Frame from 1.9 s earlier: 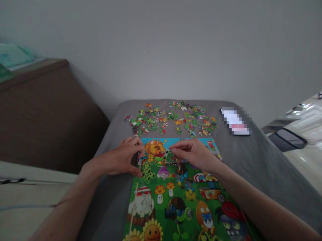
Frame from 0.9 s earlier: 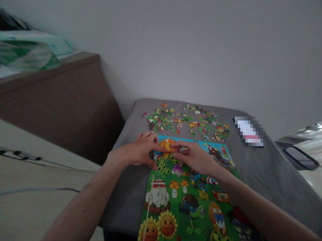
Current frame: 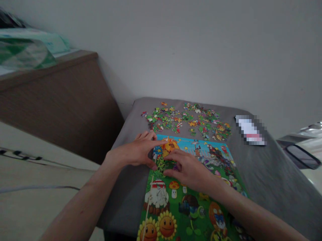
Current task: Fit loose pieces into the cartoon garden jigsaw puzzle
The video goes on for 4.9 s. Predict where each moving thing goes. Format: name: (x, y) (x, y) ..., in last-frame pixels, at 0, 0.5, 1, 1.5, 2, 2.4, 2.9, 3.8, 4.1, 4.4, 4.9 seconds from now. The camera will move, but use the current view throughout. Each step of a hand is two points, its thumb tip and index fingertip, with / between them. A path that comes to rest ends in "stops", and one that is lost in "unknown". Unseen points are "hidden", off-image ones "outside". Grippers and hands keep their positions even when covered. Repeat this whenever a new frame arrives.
green and orange jigsaw piece: (164, 159) (163, 159) (162, 158) (163, 159) (163, 159) (164, 154) (167, 152) stops
left hand: (157, 169)/(168, 144) (155, 168)/(168, 143) (157, 167)/(169, 145) (156, 169)/(168, 146) (156, 167)/(168, 145) (153, 166)/(165, 145) (158, 151)/(162, 134) (170, 129)/(169, 127) (200, 124)/(198, 119) (208, 114)/(209, 111) (209, 115)/(209, 111)
right hand: (164, 172)/(162, 162) (170, 169)/(162, 161) (167, 164)/(161, 160) (169, 168)/(164, 168) (169, 168)/(165, 169) (170, 165)/(165, 166) (242, 112)/(235, 110) (215, 135)/(208, 128) (213, 133)/(209, 124) (215, 136)/(207, 129) (218, 133)/(212, 126)

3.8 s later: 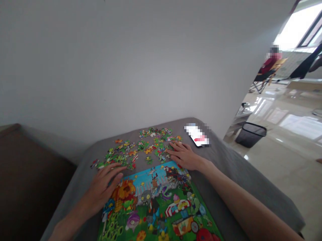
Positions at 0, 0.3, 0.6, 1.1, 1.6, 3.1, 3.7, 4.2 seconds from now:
green and red jigsaw piece: hidden hidden hidden (163, 132) (163, 133) (129, 187) (128, 201) (134, 200)
left hand: (122, 174)/(126, 169) (155, 152)/(155, 145) (162, 136)/(164, 132) (166, 135)/(165, 131) (165, 136)/(165, 132) (128, 190)/(132, 187) (127, 205)/(130, 204) (134, 201)/(138, 201)
right hand: (171, 156)/(165, 151) (168, 155)/(166, 146) (168, 159)/(164, 152) (170, 154)/(166, 149) (175, 148)/(171, 147) (178, 150)/(174, 147) (175, 155)/(172, 153) (174, 156)/(170, 153)

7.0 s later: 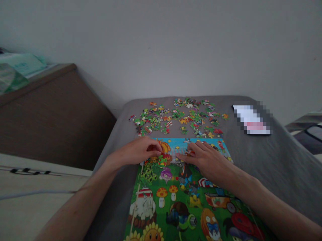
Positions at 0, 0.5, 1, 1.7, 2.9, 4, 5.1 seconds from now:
left hand: (162, 153)/(161, 156) (160, 153)/(159, 156) (161, 155)/(161, 158) (158, 157)/(155, 159) (161, 159)/(156, 154) (160, 174)/(159, 156) (155, 160)/(154, 143)
right hand: (193, 158)/(176, 155) (193, 159)/(177, 155) (194, 158)/(177, 155) (194, 160)/(177, 155) (196, 158)/(177, 156) (190, 153)/(180, 148) (184, 151)/(177, 150)

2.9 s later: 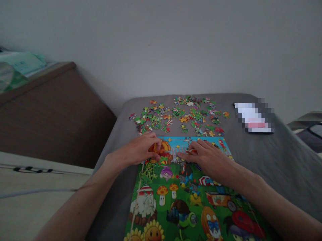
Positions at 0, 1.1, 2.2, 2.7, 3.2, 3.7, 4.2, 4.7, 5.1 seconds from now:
orange jigsaw piece: (184, 119) (184, 119) (184, 119) (184, 119) (184, 119) (184, 119) (183, 118) (183, 118) (164, 144)
left hand: (161, 158)/(157, 152) (161, 172)/(159, 154) (155, 158)/(154, 142) (151, 158)/(152, 141) (152, 159)/(152, 141) (152, 139)/(150, 136) (154, 140)/(150, 134) stops
right hand: (196, 156)/(177, 154) (191, 152)/(180, 146) (185, 149)/(178, 148) (158, 138)/(154, 137) (157, 140)/(155, 142) (165, 120)/(163, 120) (173, 111)/(170, 111) (181, 121)/(180, 120) (165, 148)/(155, 146)

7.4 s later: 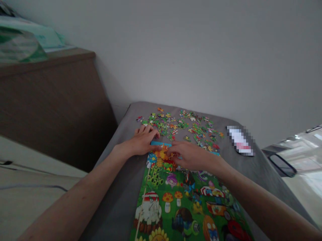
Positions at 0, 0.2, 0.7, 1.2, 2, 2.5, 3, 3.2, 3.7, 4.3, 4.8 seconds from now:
right hand: (174, 158)/(167, 159) (168, 155)/(166, 154) (163, 154)/(160, 154) (161, 155)/(162, 157) (222, 135)/(218, 131) (222, 136)/(216, 132) (220, 136)/(214, 131) (220, 137)/(213, 131) (219, 137)/(212, 132) (193, 124)/(195, 117) (198, 126)/(197, 122)

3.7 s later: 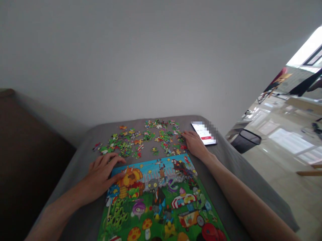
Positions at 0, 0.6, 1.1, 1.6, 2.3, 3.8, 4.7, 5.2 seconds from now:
dark jigsaw piece: hidden hidden (168, 133) (180, 148) (188, 173) (192, 173) hidden hidden
left hand: (125, 171)/(124, 164) (127, 167)/(128, 160) (128, 167)/(129, 160) (129, 168)/(131, 160) (134, 185)/(141, 174) (134, 186)/(140, 176) (139, 185)/(144, 178) (136, 185)/(143, 176)
right hand: (187, 138)/(180, 134) (160, 134)/(163, 126) (165, 134)/(165, 130) (179, 152)/(177, 151) (192, 185)/(183, 175) (194, 187)/(191, 176) (170, 154)/(172, 154) (164, 154)/(168, 151)

